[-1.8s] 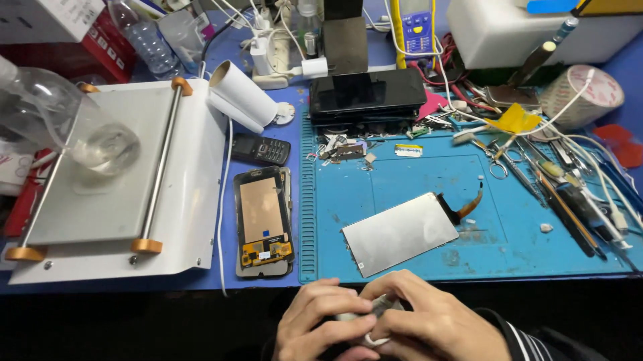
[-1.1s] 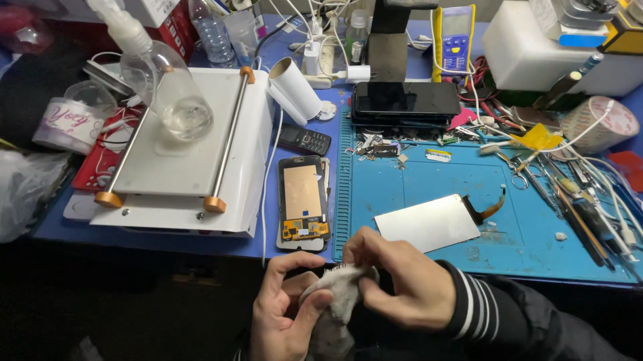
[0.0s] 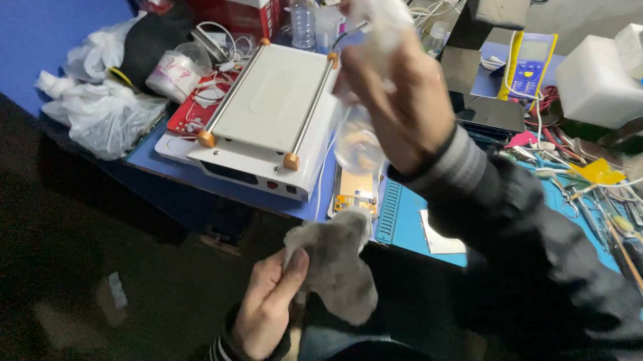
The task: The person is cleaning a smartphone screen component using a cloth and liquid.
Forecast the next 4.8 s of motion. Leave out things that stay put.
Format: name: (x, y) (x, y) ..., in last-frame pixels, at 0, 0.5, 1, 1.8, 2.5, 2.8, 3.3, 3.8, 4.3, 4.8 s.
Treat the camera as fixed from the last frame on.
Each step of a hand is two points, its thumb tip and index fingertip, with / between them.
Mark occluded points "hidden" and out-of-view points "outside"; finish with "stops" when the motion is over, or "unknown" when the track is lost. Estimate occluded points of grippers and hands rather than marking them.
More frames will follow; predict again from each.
grey-white cleaning cloth: (335, 265) (343, 235) (336, 239) (328, 276) (434, 292) (462, 284) (505, 292) (496, 281) (484, 275) (572, 281)
clear spray bottle: (370, 105) (408, 295) (412, 264) (269, 23) (263, 44) stops
left hand: (305, 258)/(321, 275) (310, 227)/(333, 218) (306, 225)/(337, 224) (295, 263)/(325, 258) (427, 261)/(409, 281) (471, 261)/(465, 265) (490, 272)/(492, 293) (485, 298)/(487, 288) (468, 302)/(467, 297) (475, 254)/(480, 221)
right hand: (347, 55)/(345, 18) (402, 281)/(364, 252) (418, 232)/(372, 209) (247, 17)/outside (441, 284)/(438, 279) (465, 301)/(458, 297) (521, 290)/(509, 289) (506, 275)/(489, 268) (471, 282)/(473, 261) (559, 293)/(562, 277)

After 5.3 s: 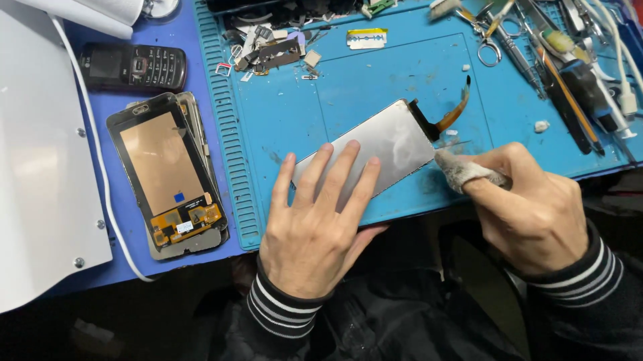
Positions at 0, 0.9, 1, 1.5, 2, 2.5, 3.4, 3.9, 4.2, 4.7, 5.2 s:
grey-white cleaning cloth: (464, 172) (391, 159) (390, 179) (391, 166) (394, 140) (420, 136) (390, 156) (412, 139) (419, 144) (425, 160) (431, 155)
left hand: (380, 225)/(373, 160) (347, 192)/(354, 171) (348, 190)/(354, 168) (344, 197)/(352, 161) (345, 213)/(360, 166) (339, 216)/(358, 171) (348, 225)/(359, 169) (345, 223)/(357, 172) (352, 231)/(360, 156) stops
right hand: (477, 189)/(463, 172) (409, 164)/(397, 148) (412, 189)/(391, 162) (410, 180)/(397, 159) (415, 158)/(406, 141) (444, 152)/(433, 134) (419, 171)/(404, 152) (433, 156)/(425, 141) (442, 160)/(432, 142) (452, 182)/(438, 162) (458, 175)/(443, 154)

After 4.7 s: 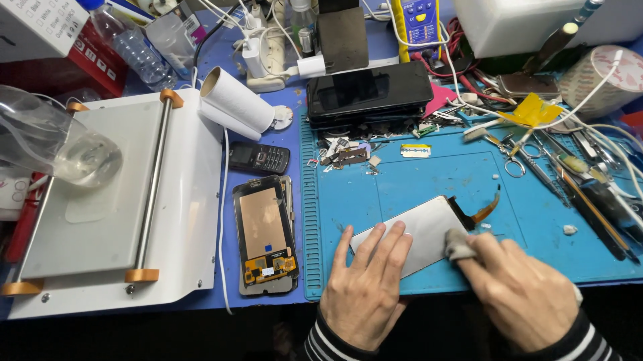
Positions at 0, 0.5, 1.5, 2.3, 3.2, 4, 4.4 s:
grey-white cleaning cloth: (458, 247) (462, 242) (429, 267) (461, 258) (456, 238) (437, 211) (410, 230)
left hand: (394, 293)/(407, 232) (396, 296)/(406, 235) (400, 295)/(408, 234) (397, 300)/(408, 236) (402, 301)/(411, 235) (406, 299)/(415, 247) (403, 280)/(403, 259)
right hand: (482, 267)/(469, 249) (486, 261)/(472, 243) (448, 288)/(439, 270) (476, 268)/(473, 262) (470, 250)/(467, 245) (451, 230)/(441, 210) (429, 244)/(421, 230)

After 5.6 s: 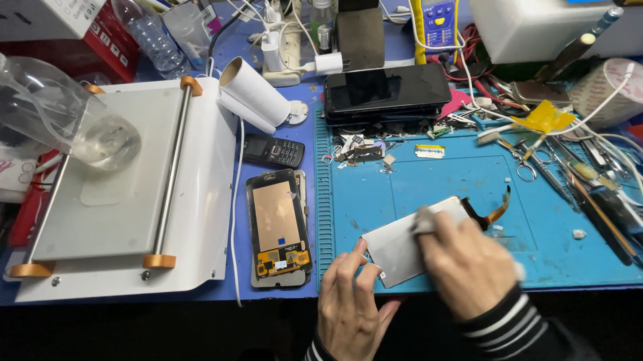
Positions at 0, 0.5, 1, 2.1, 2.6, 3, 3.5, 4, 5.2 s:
grey-white cleaning cloth: (424, 222) (398, 255) (398, 267) (413, 276) (442, 239) (395, 243) (414, 226) (472, 303) (464, 291)
silver screen panel with orange flex cable: (414, 244) (422, 240) (424, 240) stops
left hand: (394, 302)/(378, 269) (393, 300)/(379, 253) (396, 302)/(383, 247) (391, 304)/(390, 253) (388, 304)/(388, 251) (383, 295)/(392, 249) (387, 302)/(384, 248) (382, 275)/(382, 245) (384, 275)/(373, 241)
right hand: (439, 237)/(433, 223) (422, 275)/(410, 258) (422, 289)/(409, 269) (438, 297)/(424, 277) (460, 256)/(453, 236) (408, 263)/(404, 247) (430, 239)/(421, 219) (399, 297)/(394, 288) (389, 277)/(385, 257)

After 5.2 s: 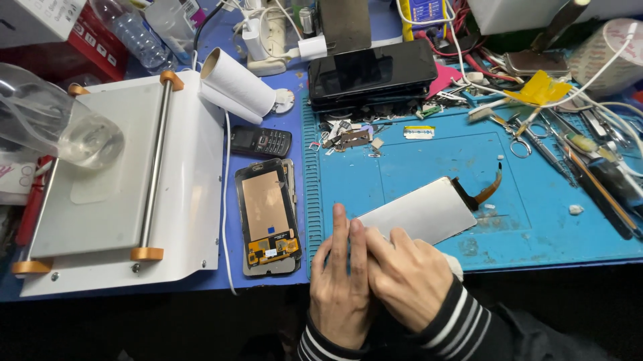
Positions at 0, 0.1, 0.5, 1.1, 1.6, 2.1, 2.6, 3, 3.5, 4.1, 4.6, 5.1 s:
grey-white cleaning cloth: (452, 266) (376, 267) (439, 246) (441, 235) (414, 255) (441, 230) (440, 241) (425, 223) (434, 214) (449, 237) (459, 237) (454, 238)
silver screen panel with orange flex cable: (414, 221) (415, 222) (417, 223) (417, 221) (416, 223) (415, 224) (412, 224) (408, 227) (413, 227) (434, 214) (442, 219) (438, 216)
left hand: (373, 255)/(357, 221) (372, 260)/(359, 221) (370, 284)/(354, 222) (368, 281)/(358, 222) (364, 280)/(370, 224) (382, 287)/(375, 225) (415, 277)/(371, 222) (414, 276)/(373, 224) (422, 280)/(378, 226) (426, 196)/(420, 183) (462, 181)/(455, 177) (449, 166)/(442, 168)
right hand: (378, 256)/(372, 237) (394, 287)/(388, 279) (466, 268)/(450, 247) (461, 245)/(455, 238) (434, 273)/(421, 250) (460, 239)/(452, 228) (458, 255)/(446, 236) (442, 237)/(431, 222) (455, 228)/(439, 212) (460, 251)/(448, 236) (467, 246)/(457, 232) (465, 249)/(455, 235)

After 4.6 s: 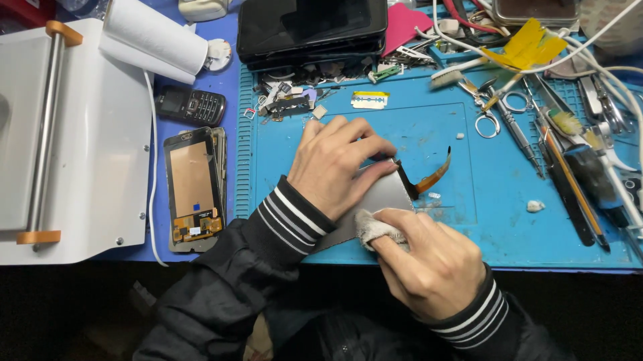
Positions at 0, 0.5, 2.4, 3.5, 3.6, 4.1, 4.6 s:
grey-white cleaning cloth: (376, 230) (373, 228) hidden (516, 175) (480, 176) (485, 181) (485, 182)
silver screen panel with orange flex cable: (367, 206) (363, 201) (328, 200) (319, 202) (319, 203) (323, 204) (322, 209)
left hand: (395, 162)/(389, 156) (384, 142)/(375, 144) (302, 217)/(300, 183) (374, 233)/(372, 205) (385, 222)/(384, 200) (390, 229)/(392, 195) (377, 222)/(368, 193)

